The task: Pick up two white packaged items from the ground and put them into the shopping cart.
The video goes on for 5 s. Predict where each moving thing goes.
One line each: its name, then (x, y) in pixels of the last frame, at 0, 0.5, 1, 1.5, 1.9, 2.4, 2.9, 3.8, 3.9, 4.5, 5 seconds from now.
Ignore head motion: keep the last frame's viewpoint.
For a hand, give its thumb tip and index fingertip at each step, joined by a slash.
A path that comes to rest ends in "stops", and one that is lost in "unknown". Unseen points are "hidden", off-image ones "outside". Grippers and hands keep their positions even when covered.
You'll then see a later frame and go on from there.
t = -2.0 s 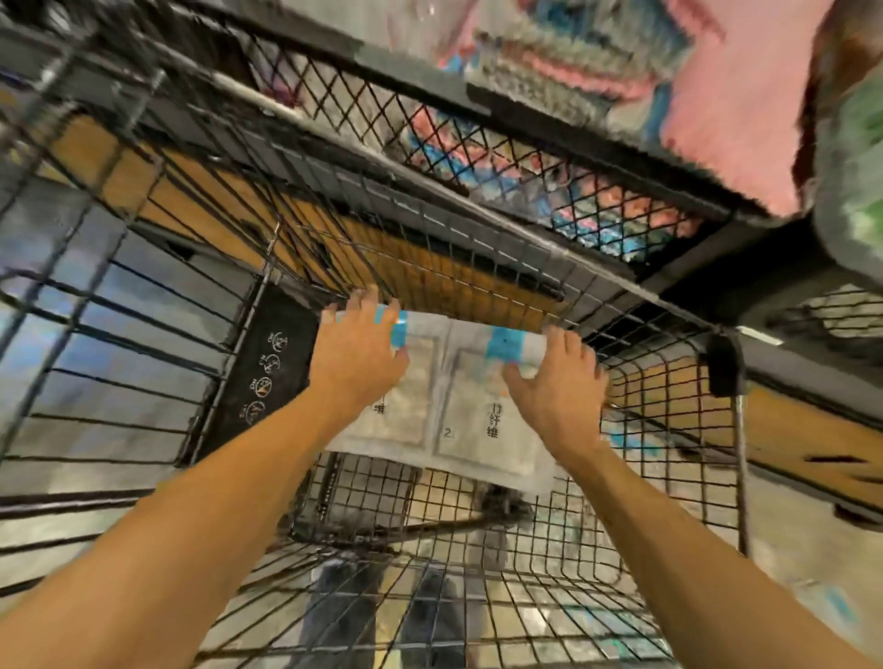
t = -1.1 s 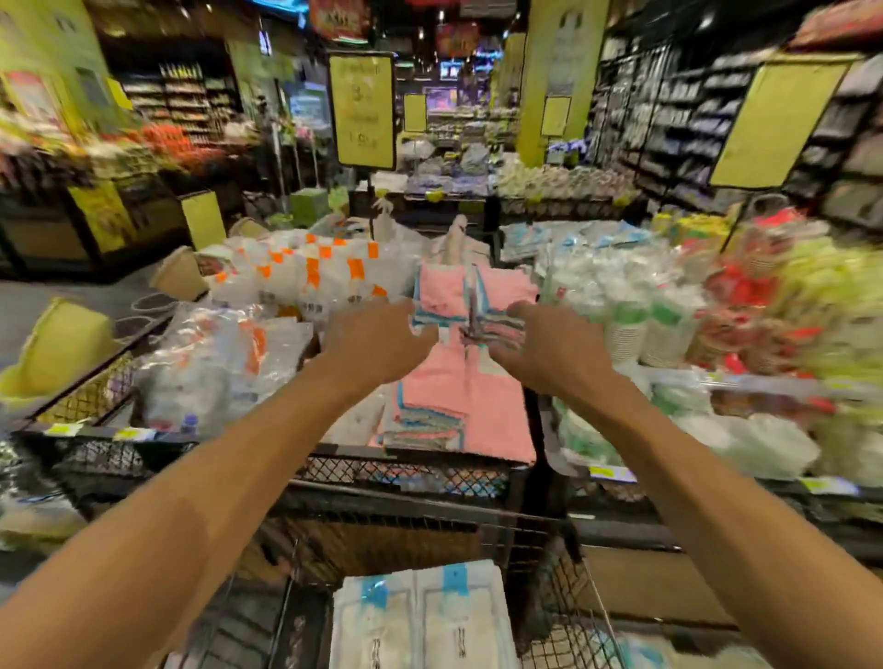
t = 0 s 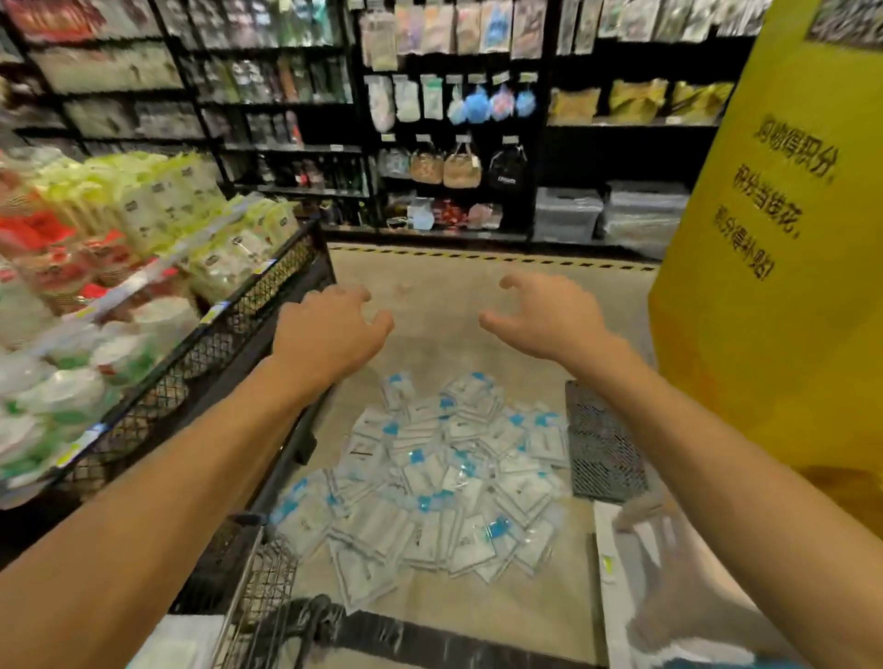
white cloth packet with blue tab: (424, 531) (424, 531) (424, 531) (424, 531) (424, 531) (424, 531) (424, 534) (434, 482) (429, 465) (332, 317) (181, 303)
white cloth packet with blue tab: (475, 541) (475, 541) (475, 541) (475, 541) (475, 541) (480, 537) (493, 536) (495, 484) (492, 464) (413, 296) (298, 248)
left hand: (390, 308)/(369, 294) (479, 324)/(460, 310) (414, 357)/(404, 345) (399, 455)/(390, 439) (435, 524)/(429, 517) (431, 549)/(418, 524) (430, 545)/(408, 527) (427, 478)/(422, 470) (420, 460)/(416, 454) (319, 314)/(312, 307) (158, 301)/(133, 300)
right hand: (473, 310)/(499, 278) (567, 330)/(588, 310) (494, 357)/(515, 341) (488, 440)/(508, 430) (500, 521)/(521, 514) (475, 545)/(500, 568) (491, 545)/(510, 554) (505, 480)/(507, 478) (497, 454)/(505, 457) (423, 284)/(426, 284) (303, 226)/(306, 222)

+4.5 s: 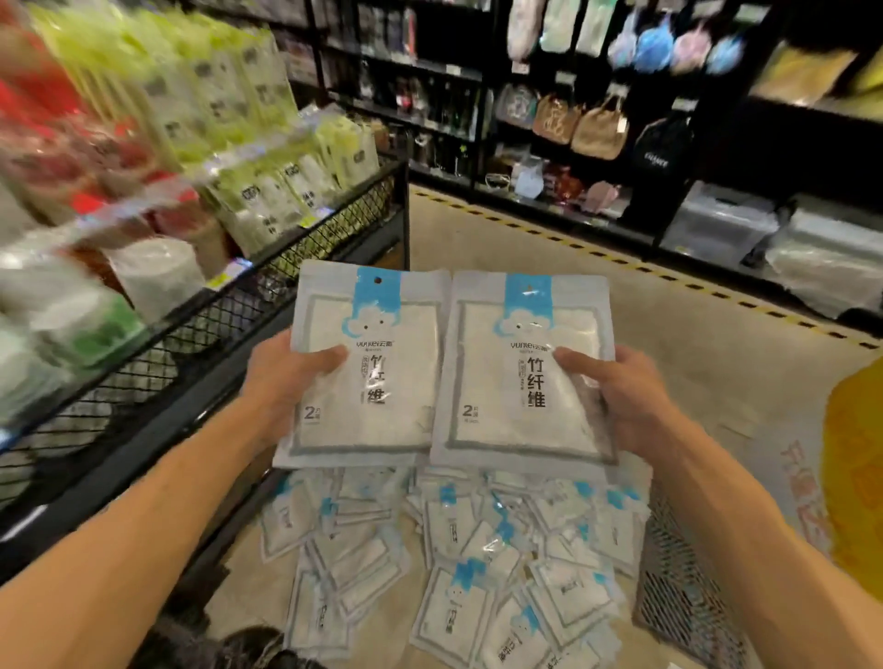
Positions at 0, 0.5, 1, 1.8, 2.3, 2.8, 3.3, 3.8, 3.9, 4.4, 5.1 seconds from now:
white cloth packet with blue tab: (368, 366) outside hidden hidden hidden outside outside outside stops
white cloth packet with blue tab: (526, 372) (289, 282) hidden hidden outside outside outside outside stops
left hand: (346, 357)/(338, 340) outside unknown
right hand: (553, 359)/(556, 355) (316, 224)/(334, 208) unknown

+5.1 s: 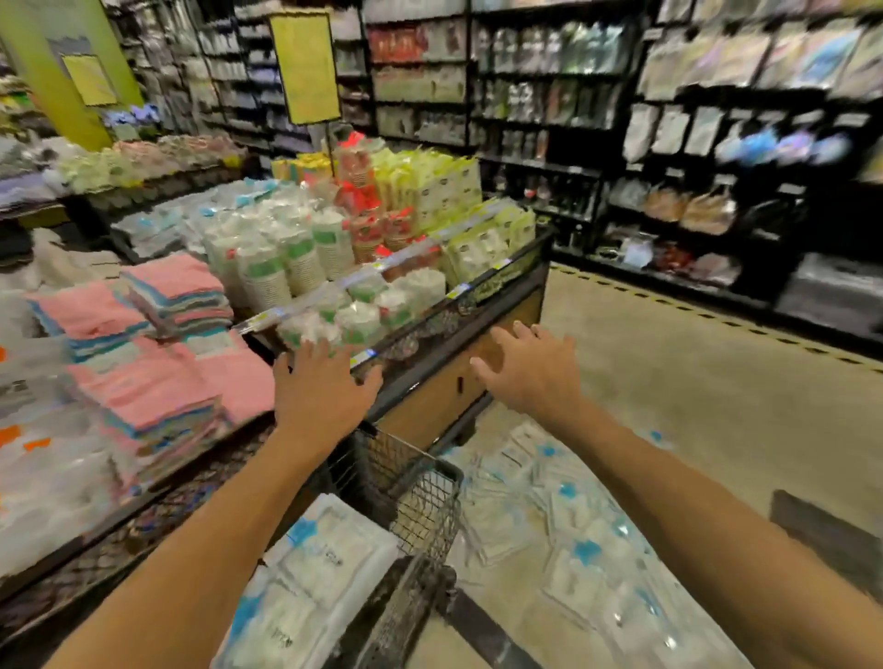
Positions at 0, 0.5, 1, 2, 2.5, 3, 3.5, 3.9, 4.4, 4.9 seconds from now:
white cloth packet with blue tab: hidden (580, 580) (580, 580) (580, 580) (580, 580) (577, 580) (584, 565) (603, 500) (610, 365) (576, 277)
white cloth packet with blue tab: hidden (635, 621) (635, 621) (635, 621) (635, 621) (638, 625) (644, 615) (680, 539) (710, 386) (676, 282)
left hand: (378, 366)/(351, 350) (695, 387)/(656, 351) (781, 436)/(743, 397) (605, 513)/(597, 488) (574, 574)/(564, 549) (572, 577)/(553, 567) (575, 559)/(569, 549) (591, 494)/(587, 485) (599, 360)/(590, 352) (557, 275)/(548, 265)
right hand: (470, 356)/(491, 327) (817, 424)/(836, 400) outside (714, 568)/(744, 568) (646, 622)/(687, 635) (639, 623)/(658, 652) (654, 621)/(673, 633) (694, 544)/(698, 539) (730, 382)/(735, 378) (691, 267)/(692, 265)

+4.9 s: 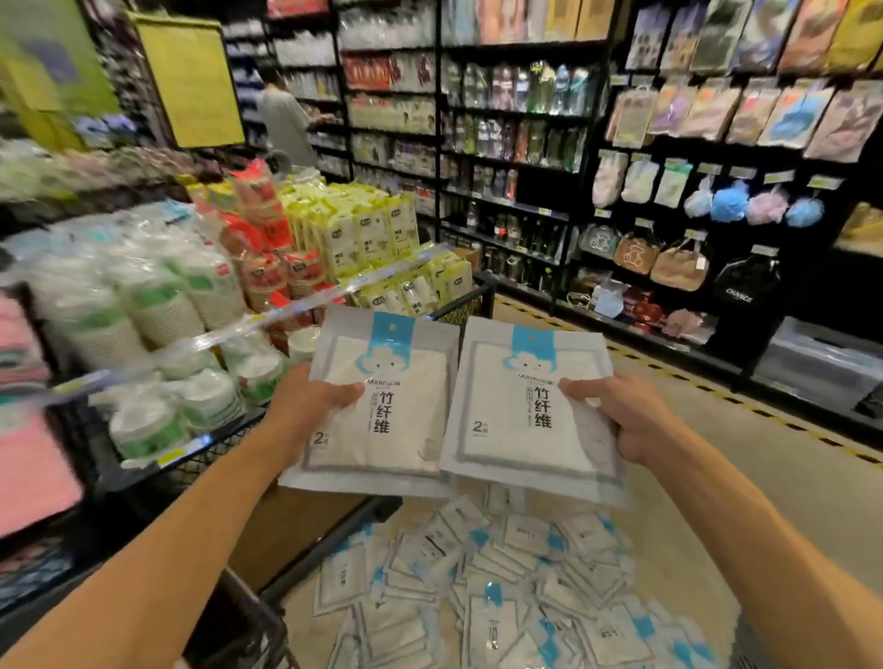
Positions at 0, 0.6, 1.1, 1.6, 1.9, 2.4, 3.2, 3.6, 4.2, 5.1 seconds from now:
white cloth packet with blue tab: (378, 401) outside hidden outside outside outside outside outside stops
white cloth packet with blue tab: (533, 410) (292, 538) outside outside outside outside outside outside stops
left hand: (364, 390)/(353, 375) outside unknown
right hand: (553, 390)/(564, 381) (312, 496)/(311, 463) outside outside (50, 634)/(63, 607) outside/(103, 666) outside/(124, 653) outside/(41, 652) outside outside/(400, 611)

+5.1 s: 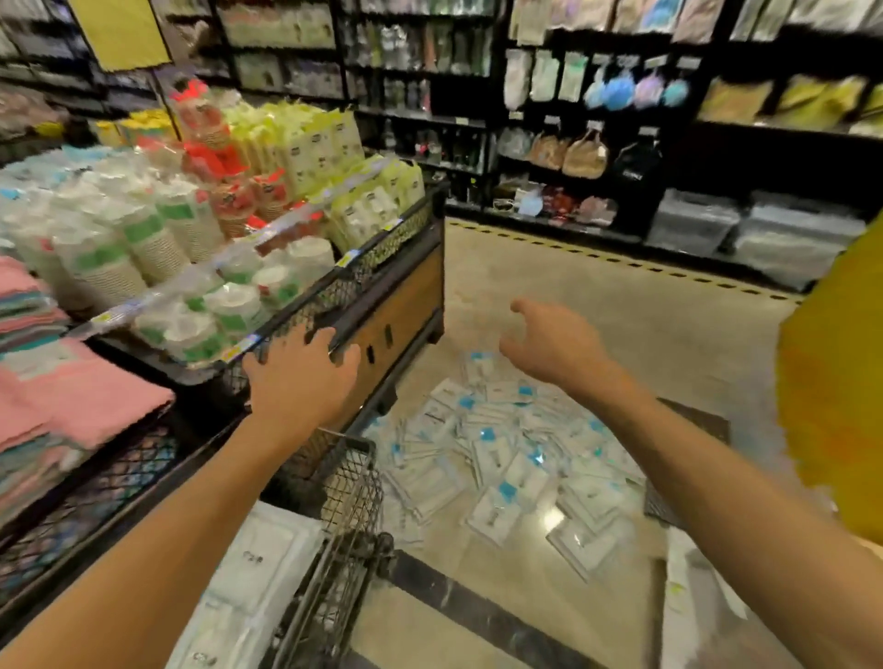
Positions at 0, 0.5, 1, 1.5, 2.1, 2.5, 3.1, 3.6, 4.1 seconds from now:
white cloth packet with blue tab: (497, 510) (497, 510) (497, 510) (497, 510) (497, 510) (501, 512) (488, 479) (481, 421) (447, 297)
white cloth packet with blue tab: (527, 476) (527, 476) (527, 476) (527, 476) (527, 476) (529, 475) (539, 470) (537, 426) (520, 307)
left hand: (356, 344)/(330, 330) (552, 335)/(527, 316) (561, 342)/(549, 333) (520, 392)/(513, 380) (486, 488)/(480, 473) (492, 512)/(476, 497) (480, 481)/(477, 475) (469, 424)/(465, 418) (434, 302)/(428, 296)
right hand: (498, 335)/(513, 306) (708, 365)/(723, 344) (699, 385)/(716, 377) (608, 409)/(624, 393) (543, 483)/(556, 468) (528, 485)/(553, 488) (542, 477)/(551, 474) (548, 427)/(549, 423) (531, 301)/(531, 299)

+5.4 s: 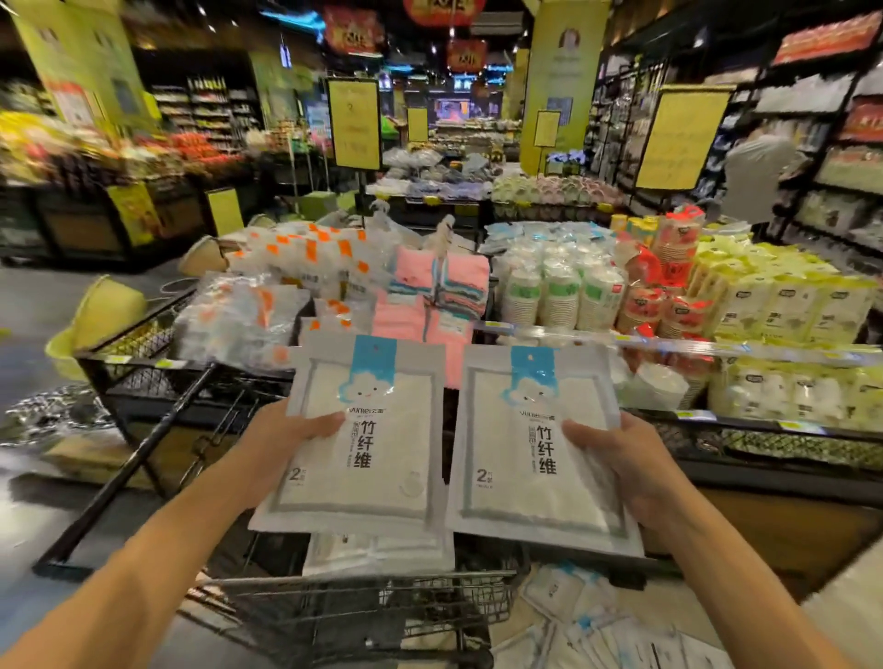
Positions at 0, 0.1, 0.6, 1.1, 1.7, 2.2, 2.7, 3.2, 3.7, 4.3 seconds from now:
white cloth packet with blue tab: (359, 436) (314, 432) (253, 439) (304, 463) (339, 504) (345, 517) (340, 519) (340, 519) (340, 519) hidden
white cloth packet with blue tab: (538, 444) (505, 438) (428, 441) (432, 474) (415, 512) (414, 525) stops
left hand: (343, 422)/(343, 410) (306, 421)/(308, 410) (253, 438)/(251, 430) (295, 470)/(289, 466) (327, 516)/(327, 505) (333, 524)/(318, 505) (344, 485)/(330, 470) (343, 373)/(330, 354) (395, 339)/(394, 314) (645, 545)/(653, 486)
right hand: (562, 427)/(567, 417) (522, 421)/(529, 410) (438, 424)/(444, 418) (439, 453)/(443, 457) (420, 497)/(425, 502) (413, 515)/(437, 509) (411, 486)/(424, 466) (409, 392)/(425, 379) (470, 363)/(516, 356) outside

